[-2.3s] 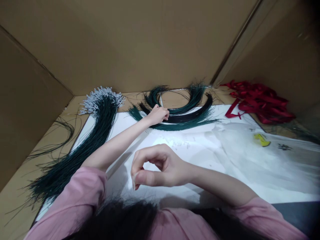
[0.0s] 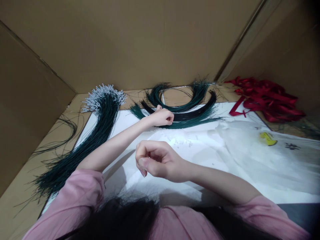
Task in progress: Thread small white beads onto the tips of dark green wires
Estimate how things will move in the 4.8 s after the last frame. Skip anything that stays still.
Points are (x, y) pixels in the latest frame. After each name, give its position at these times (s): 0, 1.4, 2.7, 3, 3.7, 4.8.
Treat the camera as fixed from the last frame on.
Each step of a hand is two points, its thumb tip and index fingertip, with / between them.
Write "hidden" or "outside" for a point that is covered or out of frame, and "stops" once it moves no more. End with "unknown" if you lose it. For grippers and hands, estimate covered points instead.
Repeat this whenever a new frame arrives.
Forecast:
pair of dark green wires: hidden (166, 114) (183, 116) (188, 117) (186, 120) outside
left hand: (170, 123)/(169, 124) (159, 113)/(160, 117) (152, 123)/(153, 120) (151, 122)/(152, 119) (143, 123)/(143, 120) (151, 204)/(159, 192)
right hand: (139, 170)/(147, 168) (184, 99)/(181, 104) (233, 103)/(249, 101) (246, 106)/(265, 103) (257, 107)/(284, 102) (158, 216)/(172, 225)

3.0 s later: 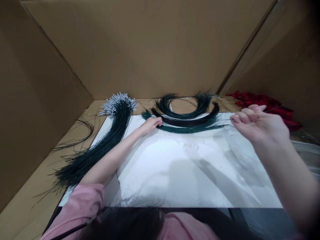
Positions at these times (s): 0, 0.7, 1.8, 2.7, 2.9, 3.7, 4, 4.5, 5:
pair of dark green wires: (198, 121) (196, 123) (194, 233) (177, 199) (177, 200) (183, 200) (184, 200) (195, 206) (194, 204)
left hand: (163, 126)/(163, 123) (156, 126)/(155, 124) (177, 180)/(179, 177) (177, 162)/(173, 164) (179, 164)/(174, 167) (187, 186)/(183, 186) (184, 171)/(182, 167) (183, 157)/(180, 158) (182, 156)/(180, 156)
right hand: (246, 111)/(261, 109) (256, 112)/(275, 107) (183, 191)/(193, 203) (176, 174)/(171, 173) (180, 160)/(176, 156) (180, 152)/(181, 160) (183, 149)/(181, 157) (183, 155)/(176, 166) (180, 158)/(177, 167)

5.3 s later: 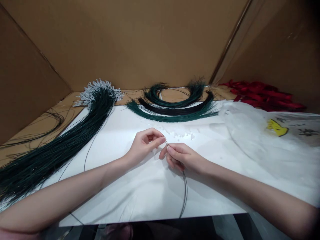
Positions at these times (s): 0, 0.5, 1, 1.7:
pair of dark green wires: (183, 208) (185, 204) (185, 202) (188, 201)
left hand: (166, 139)/(163, 140) (168, 141)/(164, 142) (163, 133)/(163, 133) (164, 128)/(164, 130)
right hand: (165, 147)/(161, 159) (165, 144)/(170, 151) (166, 144)/(169, 153) (165, 146)/(167, 151)

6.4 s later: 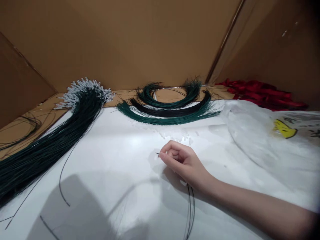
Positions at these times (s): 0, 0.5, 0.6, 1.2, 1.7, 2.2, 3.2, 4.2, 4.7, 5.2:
small white bead: hidden hidden hidden (156, 149) (155, 154) (155, 156) (157, 156) (157, 155) (160, 154) (161, 153)

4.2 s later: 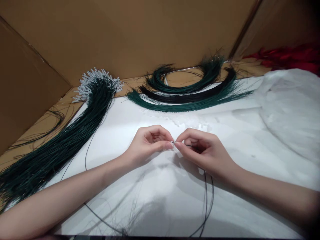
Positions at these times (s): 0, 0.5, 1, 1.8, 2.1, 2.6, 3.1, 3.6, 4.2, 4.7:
left hand: (177, 148)/(172, 142) (178, 145)/(173, 141) (178, 143)/(174, 141) (175, 140)/(171, 144) (175, 139)/(171, 144) (168, 127)/(168, 129) (167, 118)/(167, 120) (169, 142)/(166, 140) (169, 149)/(166, 141) (170, 150)/(166, 142)
right hand: (174, 146)/(179, 150) (179, 139)/(183, 147) (177, 140)/(182, 147) (176, 140)/(181, 145) (180, 142)/(176, 142) (176, 141)/(181, 149) (175, 145)/(177, 150) (175, 142)/(177, 147) (174, 148)/(177, 153) (173, 147)/(177, 153)

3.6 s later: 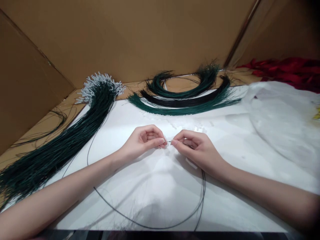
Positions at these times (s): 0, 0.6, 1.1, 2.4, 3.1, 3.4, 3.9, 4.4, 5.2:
small white bead: (166, 143) (164, 146) (164, 147) (167, 148) (167, 148) (167, 149) (166, 148) (167, 150) (170, 145)
left hand: (166, 142)/(164, 141) (166, 149)/(163, 142) (166, 149)/(163, 142) (168, 150)/(165, 144) (167, 148)/(165, 144) (168, 149)/(164, 145) (167, 150)/(165, 144) (167, 151)/(164, 144) (169, 148)/(168, 145)
right hand: (171, 142)/(173, 147) (170, 147)/(173, 153) (169, 147)/(173, 153) (171, 149)/(174, 155) (172, 150)/(173, 153) (172, 149)/(173, 153) (170, 149)/(173, 155) (171, 150)/(172, 156) (174, 147)/(175, 152)

